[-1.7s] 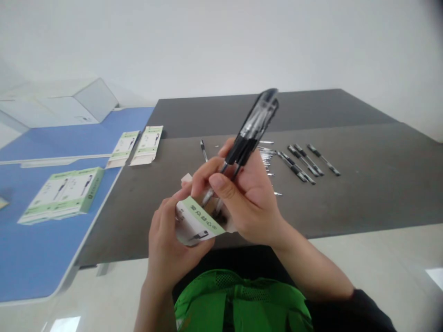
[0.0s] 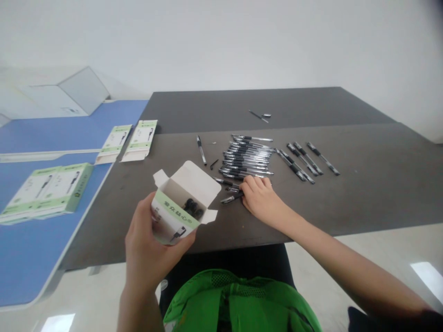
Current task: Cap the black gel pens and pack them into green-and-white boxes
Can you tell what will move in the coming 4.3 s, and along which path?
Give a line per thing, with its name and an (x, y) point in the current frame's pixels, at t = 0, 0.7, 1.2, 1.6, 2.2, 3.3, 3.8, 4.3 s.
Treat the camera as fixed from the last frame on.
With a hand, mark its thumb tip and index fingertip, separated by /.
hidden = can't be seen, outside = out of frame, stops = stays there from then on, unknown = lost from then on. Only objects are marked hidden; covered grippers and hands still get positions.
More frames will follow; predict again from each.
green-and-white pen box: (181, 208) (204, 226) (201, 222) (191, 210) (175, 208) (179, 210) (210, 220) (204, 225)
pair of black gel pens: (237, 194) (242, 160) (240, 165) hidden hidden hidden hidden hidden
pair of black gel pens: hidden hidden hidden (237, 193) (236, 188) (276, 174) hidden (226, 160)
left hand: (187, 222)/(163, 194) (206, 232)/(191, 197) (208, 229)/(183, 197) (197, 223)/(170, 196) (189, 220)/(156, 196) (191, 224)/(161, 198) (211, 232)/(193, 200) (209, 232)/(187, 202)
right hand: (246, 193)/(243, 194) (220, 180)/(266, 104) (214, 180)/(238, 138) (240, 176)/(221, 163) (236, 194)/(236, 183) (254, 179)/(252, 177) (263, 118)/(285, 116) (156, 171)/(193, 136)

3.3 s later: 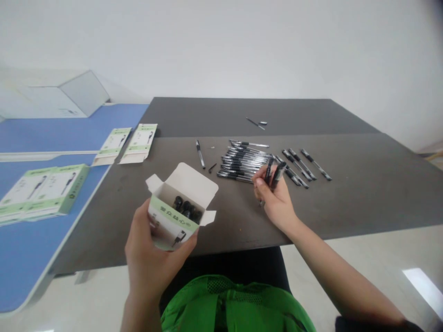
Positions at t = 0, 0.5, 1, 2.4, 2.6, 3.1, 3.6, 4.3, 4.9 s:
green-and-white pen box: (178, 212) (208, 223) (203, 227) (169, 210) (181, 209) (201, 223) (195, 220) (178, 207) (197, 204)
pair of black gel pens: (272, 178) (318, 141) (228, 162) hidden hidden hidden hidden hidden hidden
pair of black gel pens: hidden hidden hidden (238, 175) (265, 148) (227, 153) hidden hidden hidden
pair of black gel pens: hidden hidden hidden hidden hidden hidden (242, 170) (241, 168) (273, 115)
left hand: (190, 226)/(161, 200) (209, 235)/(192, 202) (208, 235)/(187, 203) (188, 220)/(155, 198) (195, 221)/(167, 198) (209, 229)/(185, 198) (209, 226)/(183, 198) (194, 220)/(165, 198) (205, 220)/(180, 194)
right hand: (251, 183)/(249, 181) (261, 126)/(280, 126) (166, 170)/(198, 140) (243, 179)/(240, 182) (253, 162)/(248, 156) (204, 182)/(226, 100) (193, 213)/(163, 186) (249, 173)/(245, 170) (253, 143)/(250, 121)

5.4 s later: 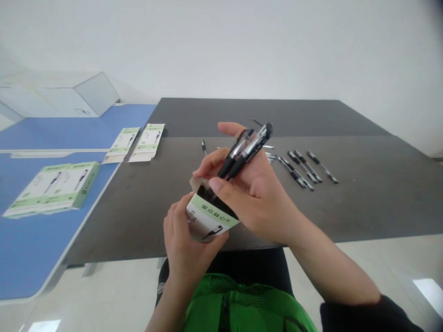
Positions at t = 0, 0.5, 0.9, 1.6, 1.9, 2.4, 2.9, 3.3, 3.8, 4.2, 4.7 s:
green-and-white pen box: (209, 216) (207, 213) (208, 208) (202, 194) (223, 198) (222, 210) (221, 210) (224, 213) (221, 215) (225, 212) (230, 208)
pair of black gel pens: (239, 159) (238, 155) (219, 165) hidden hidden hidden hidden hidden hidden hidden hidden
left hand: (219, 224)/(194, 195) (218, 223)/(193, 194) (216, 222)/(188, 195) (229, 210)/(183, 183) (238, 215)/(195, 185) (196, 209)/(213, 207) (207, 199)/(201, 182) (207, 202)/(223, 191) (202, 201)/(225, 194) (204, 198)/(225, 197) (204, 201)/(214, 187)
right hand: (210, 181)/(218, 125) (185, 173)/(229, 70) (207, 138)/(206, 158) (204, 205)/(193, 163) (236, 206)/(247, 176) (243, 205)/(231, 203) (235, 196)/(226, 195) (237, 204)/(227, 202) (239, 209)/(227, 207) (233, 218)/(228, 212) (229, 217)/(239, 187)

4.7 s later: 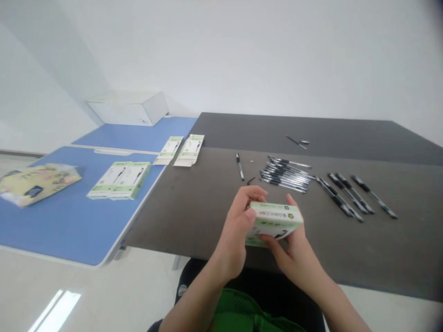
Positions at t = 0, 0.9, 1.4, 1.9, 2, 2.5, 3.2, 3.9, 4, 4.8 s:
green-and-white pen box: (273, 223) (114, 174) (110, 176) stops
green-and-white pen box with open flaps: (190, 149) (185, 151) (195, 149) (216, 190) (225, 193) (239, 192) (254, 186) (252, 161) (251, 160) (252, 167)
left hand: (253, 212)/(261, 200) (114, 178)/(107, 183) (152, 168)/(146, 159) (212, 174)/(221, 160) (218, 178)/(227, 163) (224, 178)/(237, 172) (235, 173)/(229, 167) (248, 175)/(246, 160) (250, 176)/(248, 163) (240, 164)/(239, 155)
right hand: (265, 231)/(277, 202) (190, 152)/(190, 149) (201, 146)/(200, 143) (232, 193)/(226, 164) (253, 220)/(246, 171) (257, 215)/(255, 196) (262, 210)/(258, 188) (273, 168)/(263, 174) (271, 167)/(263, 174) (248, 201)/(247, 178)

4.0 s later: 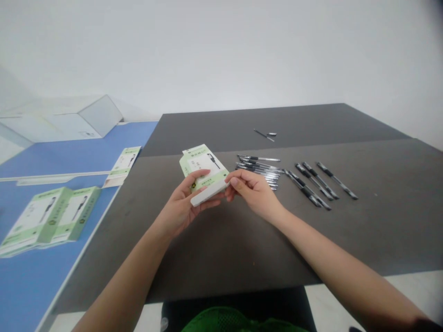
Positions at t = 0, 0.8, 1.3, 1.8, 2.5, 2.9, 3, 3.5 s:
green-and-white pen box with open flaps: (204, 173) (209, 180) (202, 181) (195, 176) (178, 175) (169, 171) (170, 174) (222, 208)
left hand: (211, 189)/(210, 172) (196, 179)/(202, 162) (192, 181)/(213, 170) (190, 171)/(207, 164) (187, 174)/(209, 174) (184, 179)/(205, 174) (182, 180)/(204, 174) (154, 232)/(182, 222)
right hand: (229, 178)/(226, 184) (214, 219)/(209, 192) (205, 216)/(203, 182) (220, 205)/(204, 188) (201, 207)/(200, 182) (192, 212)/(195, 175) (191, 209)/(199, 174) (234, 232)/(225, 213)

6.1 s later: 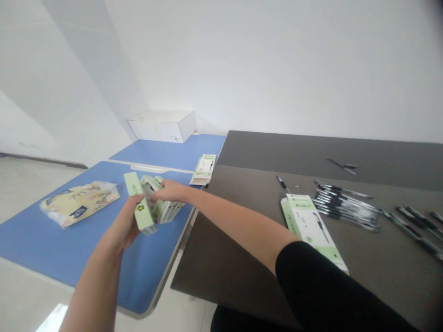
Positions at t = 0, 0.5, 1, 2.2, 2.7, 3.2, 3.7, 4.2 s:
green-and-white pen box: hidden (247, 145) (263, 150) (306, 157) stops
green-and-white pen box with open flaps: (313, 232) (313, 232) (313, 232) (326, 246) (315, 244) (315, 240) (328, 247) (332, 248)
stack of green-and-white pen boxes: hidden (284, 135) hidden (328, 160) stops

